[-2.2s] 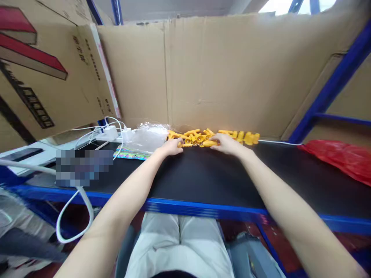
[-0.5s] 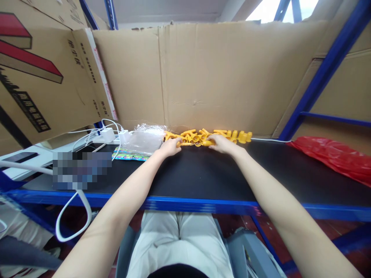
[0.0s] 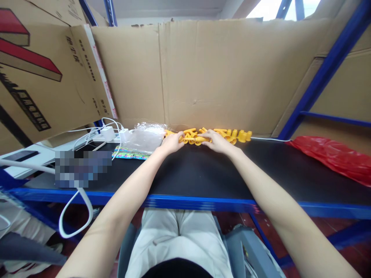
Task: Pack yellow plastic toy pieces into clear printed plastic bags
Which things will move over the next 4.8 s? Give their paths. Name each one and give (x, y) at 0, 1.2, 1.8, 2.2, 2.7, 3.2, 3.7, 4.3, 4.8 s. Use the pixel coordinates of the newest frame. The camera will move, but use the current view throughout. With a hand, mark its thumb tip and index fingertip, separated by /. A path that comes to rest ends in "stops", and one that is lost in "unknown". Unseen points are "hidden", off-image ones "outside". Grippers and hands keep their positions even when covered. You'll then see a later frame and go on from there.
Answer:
right hand: (203, 142)/(198, 135) (202, 134)/(198, 132) (204, 134)/(202, 140) (204, 138)/(203, 140) (204, 138)/(203, 145) (204, 140)/(201, 142) (203, 142)/(204, 145) (204, 134)/(204, 145) (201, 143)/(201, 143)

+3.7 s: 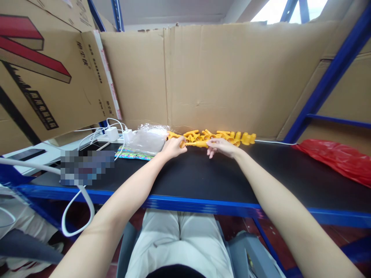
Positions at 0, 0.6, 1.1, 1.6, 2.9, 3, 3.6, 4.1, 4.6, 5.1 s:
yellow T-handle corkscrew piece: (185, 144) (186, 143) (186, 144) (187, 143) (187, 144) (187, 144) (187, 144) (205, 118) (201, 125) (199, 130)
yellow plastic sleeve piece: (201, 144) (203, 143) (200, 144) (203, 143) (201, 143) (200, 143) (201, 144) (220, 123) (207, 130) (206, 133)
left hand: (184, 148)/(185, 142) (185, 148)/(186, 142) (185, 148)/(185, 142) (185, 147)/(186, 141) (190, 148)/(187, 141) (190, 147)/(187, 141) (189, 148)/(186, 142) (178, 144)/(178, 137) (176, 149)/(174, 144) (176, 149)/(173, 143)
right hand: (206, 144)/(207, 147) (207, 136)/(207, 147) (204, 144)/(204, 145) (200, 147)/(197, 143) (203, 147)/(203, 145) (204, 145)/(203, 145) (203, 149)/(201, 143) (218, 124)/(221, 121) (205, 132)/(207, 126) (204, 134)/(209, 135)

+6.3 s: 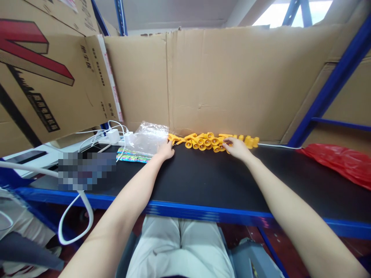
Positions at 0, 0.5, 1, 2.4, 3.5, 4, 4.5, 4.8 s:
yellow T-handle corkscrew piece: (177, 139) (177, 139) (177, 139) (185, 152) (186, 152) (186, 154) (185, 149) (182, 144)
left hand: (173, 150)/(173, 142) (179, 150)/(182, 145) (181, 145)/(183, 143) (188, 143)/(181, 149) (191, 155)/(185, 152) (191, 153)/(183, 156) (189, 147)/(185, 149) (185, 142)/(182, 144)
right hand: (224, 144)/(222, 142) (224, 145)/(222, 142) (224, 145)/(222, 143) (224, 145)/(221, 143) (238, 136)/(234, 133) unknown

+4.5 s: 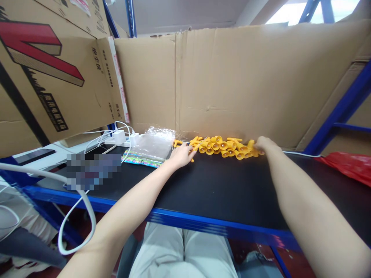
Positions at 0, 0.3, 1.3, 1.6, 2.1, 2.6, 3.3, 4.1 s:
yellow plastic sleeve piece: hidden (260, 159) (221, 149) (220, 151) (211, 153) stops

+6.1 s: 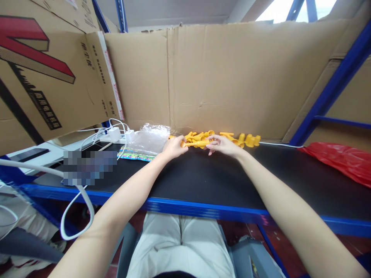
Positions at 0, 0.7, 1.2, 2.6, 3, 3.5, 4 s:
yellow T-handle corkscrew piece: (186, 144) (186, 144) (187, 144) (202, 125) (210, 120) (209, 130) hidden
yellow plastic sleeve piece: (202, 143) (202, 144) (202, 144) (218, 128) (221, 127) (218, 134) hidden
left hand: (186, 148)/(185, 143) (186, 148)/(185, 143) (186, 148)/(186, 143) (181, 145)/(183, 140) (178, 149)/(180, 147) (177, 150)/(179, 150) (176, 151)/(179, 149)
right hand: (207, 146)/(207, 142) (205, 145)/(205, 144) (206, 143)/(207, 149) (220, 128)/(222, 128) (216, 129)/(220, 123) (216, 135)/(216, 130) (223, 136)/(221, 129)

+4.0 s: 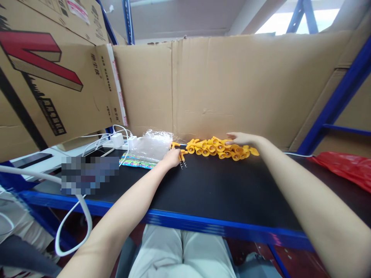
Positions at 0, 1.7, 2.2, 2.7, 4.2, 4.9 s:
yellow T-handle corkscrew piece: (175, 144) (181, 146) (182, 149) (186, 151) (188, 153) (189, 154)
yellow plastic sleeve piece: (254, 152) hidden (255, 160) hidden (208, 153) (206, 154)
left hand: (178, 158)/(181, 156) (184, 150)/(184, 147) (188, 150)/(185, 148) (188, 154)/(186, 149) (189, 157)/(190, 152) (189, 157)/(190, 152)

